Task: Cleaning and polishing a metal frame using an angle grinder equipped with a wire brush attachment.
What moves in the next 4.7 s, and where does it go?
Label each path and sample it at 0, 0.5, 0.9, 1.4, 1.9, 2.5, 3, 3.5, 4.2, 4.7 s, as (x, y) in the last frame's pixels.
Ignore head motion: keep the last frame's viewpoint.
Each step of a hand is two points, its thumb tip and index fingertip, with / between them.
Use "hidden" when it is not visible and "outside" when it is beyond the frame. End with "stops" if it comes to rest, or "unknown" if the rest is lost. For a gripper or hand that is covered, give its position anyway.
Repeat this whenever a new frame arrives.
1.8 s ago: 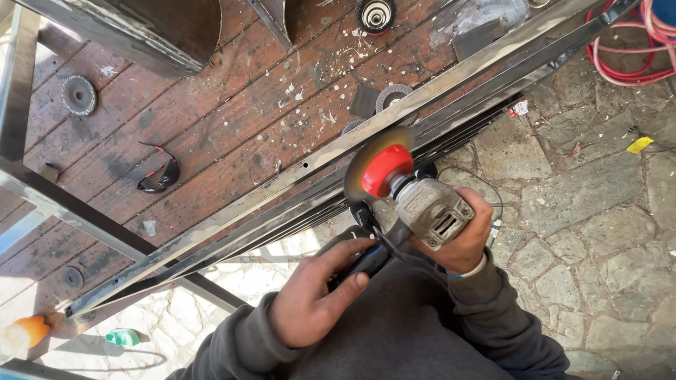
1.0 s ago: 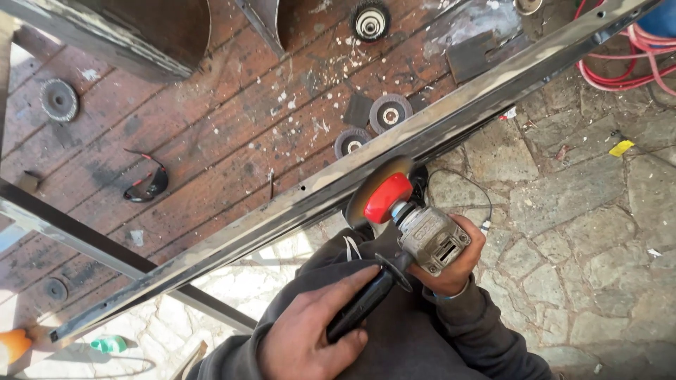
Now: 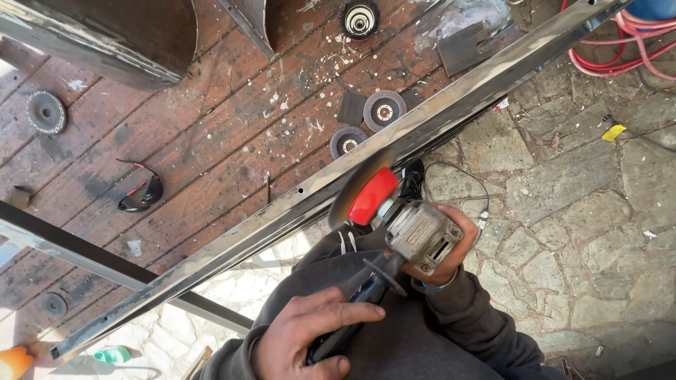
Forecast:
angle grinder with red wire brush: (414, 230) (404, 239) (420, 227) (429, 218) (436, 212) (460, 194) (450, 198) (476, 191) (480, 180) (515, 161)
left hand: (347, 367)/(372, 314) outside/(366, 337) (350, 374)/(374, 323) (372, 367)/(384, 314) (390, 362)/(405, 308) (393, 342)/(416, 287) (410, 351)/(426, 296) (430, 348)/(444, 290) (438, 319)/(455, 268) (461, 298)/(479, 249)
right hand: (383, 263)/(443, 214) (381, 269)/(433, 217) (396, 253)/(453, 210) (398, 248)/(452, 205) (417, 231)/(470, 192) (433, 214)/(491, 179) (421, 223)/(474, 183) (424, 228)/(492, 182) (434, 213)/(492, 169) (469, 182)/(526, 156)

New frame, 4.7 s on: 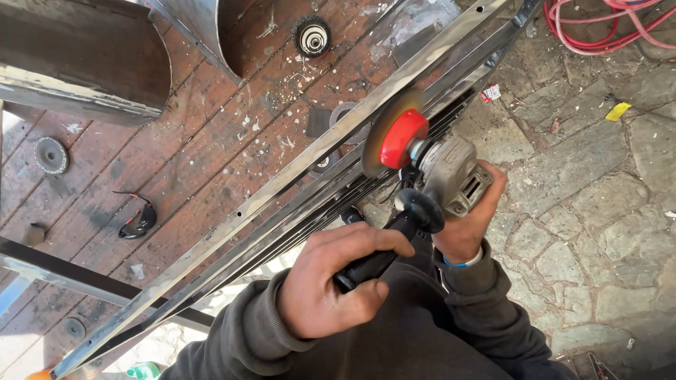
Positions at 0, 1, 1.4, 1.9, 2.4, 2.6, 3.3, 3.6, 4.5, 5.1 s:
angle grinder with red wire brush: (441, 169) (433, 167) (460, 157) (444, 155) (432, 173) (442, 173) (440, 194) (464, 172) (425, 209) (444, 192)
left hand: (374, 299)/(397, 253) (360, 298)/(385, 254) (378, 285)/(403, 245) (374, 289)/(394, 251) (376, 320)/(387, 280) (391, 306)/(404, 268) (404, 321)/(396, 293) (413, 292)/(401, 257) (388, 321)/(377, 307) (372, 288)/(361, 268)
right hand: (417, 191)/(469, 163) (406, 189)/(462, 154) (429, 174)/(489, 147) (427, 172)/(483, 150) (419, 202)/(471, 164) (416, 202)/(468, 169) (410, 218)/(465, 182) (435, 194)/(493, 167) (413, 242)/(460, 186) (423, 212)/(487, 173)

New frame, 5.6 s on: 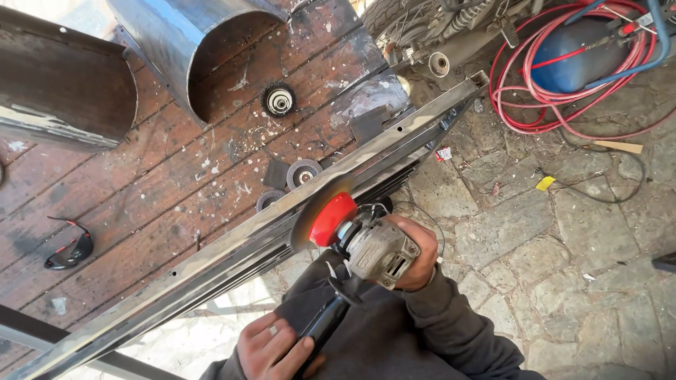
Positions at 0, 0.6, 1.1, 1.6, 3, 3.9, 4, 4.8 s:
angle grinder with red wire brush: (372, 247) (398, 237) (442, 211) (451, 203) (481, 171) (308, 306) (316, 304) (453, 234)
left hand: (322, 349)/(305, 336) (356, 332)/(350, 316) (400, 310)/(394, 293) (425, 298)/(409, 293) (442, 277)/(437, 250) outside outside (372, 322)/(372, 299)
right hand: (365, 269)/(407, 219) (383, 261)/(424, 221) (417, 243)/(470, 196) (427, 232)/(476, 180) (443, 204)/(501, 163) (302, 338)/(336, 285) (310, 332)/(343, 281) (428, 234)/(493, 219)

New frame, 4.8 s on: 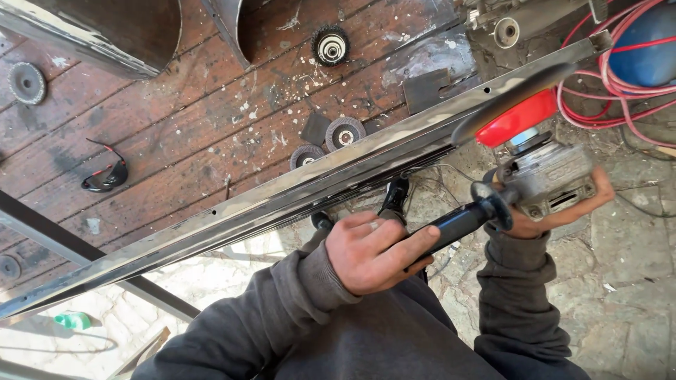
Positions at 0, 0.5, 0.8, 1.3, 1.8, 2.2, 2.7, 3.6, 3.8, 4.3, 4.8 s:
angle grinder with red wire brush: (542, 171) (389, 222) (308, 249) (431, 203) (517, 173) (371, 216) (214, 297) (175, 318) (160, 325) (176, 320) (159, 327)
left hand: (426, 255)/(436, 227) (308, 304)/(298, 289) (267, 329)/(256, 313) (356, 289)/(353, 265) (413, 257)/(420, 223) (288, 292)/(273, 271) (201, 367)/(178, 358) outside outside outside outside
right hand: (497, 175)/(587, 165) (363, 235)/(425, 207) (296, 272)/(328, 240) (404, 225)/(470, 193) (484, 184)/(564, 165) (357, 216)/(411, 198) (215, 304)/(217, 277) (192, 327)/(179, 298) (184, 336)/(163, 301) (202, 329)/(186, 298) (189, 337)/(172, 299)

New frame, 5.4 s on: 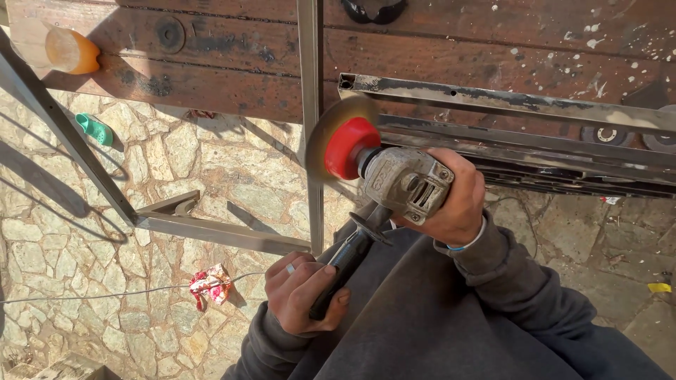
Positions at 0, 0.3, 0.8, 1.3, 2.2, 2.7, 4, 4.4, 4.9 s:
angle grinder with red wire brush: (395, 177) (388, 176) (389, 175) (378, 195) (390, 188) (398, 188) (400, 190) (414, 191) (422, 194)
left hand: (350, 282)/(333, 265) (343, 284)/(325, 267) (341, 278)/(327, 264) (343, 288)/(328, 265) (361, 257)/(351, 225) (362, 256)/(355, 227) (371, 254)/(369, 228) (383, 254)/(383, 226) (388, 256)/(390, 229)
right hand: (385, 213)/(433, 154) (378, 207)/(422, 151) (378, 206)/(422, 151) (379, 220)/(405, 172) (388, 212)/(416, 171) (387, 214)/(425, 174) (385, 216)/(422, 178) (395, 216)/(434, 181) (401, 217)/(441, 185)

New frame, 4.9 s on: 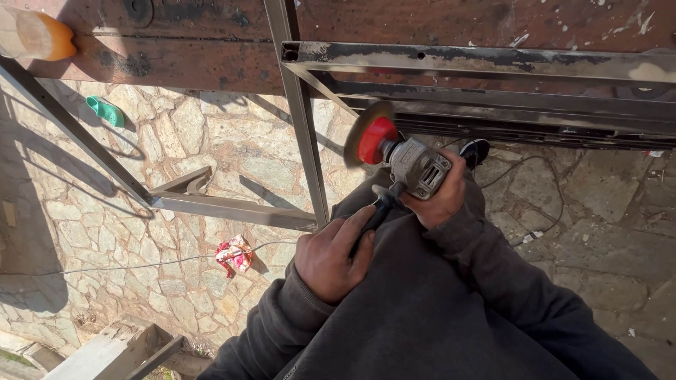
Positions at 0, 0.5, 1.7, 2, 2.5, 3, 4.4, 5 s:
angle grinder with red wire brush: (412, 164) (399, 160) (435, 169) (462, 174) (433, 166) (417, 165) (452, 172) (440, 171)
left hand: (370, 235)/(371, 206) (361, 235)/(358, 207) (389, 239)/(393, 208) (414, 233)/(423, 205) (391, 230)/(395, 202) (375, 235)/(376, 205) (399, 234)/(400, 195) (392, 226)/(393, 188)
right hand: (395, 189)/(438, 150) (385, 188)/(426, 146) (414, 193)/(460, 159) (435, 193)/(485, 168) (407, 190)/(452, 155) (397, 191)/(442, 151) (431, 186)/(487, 160) (423, 186)/(471, 157)

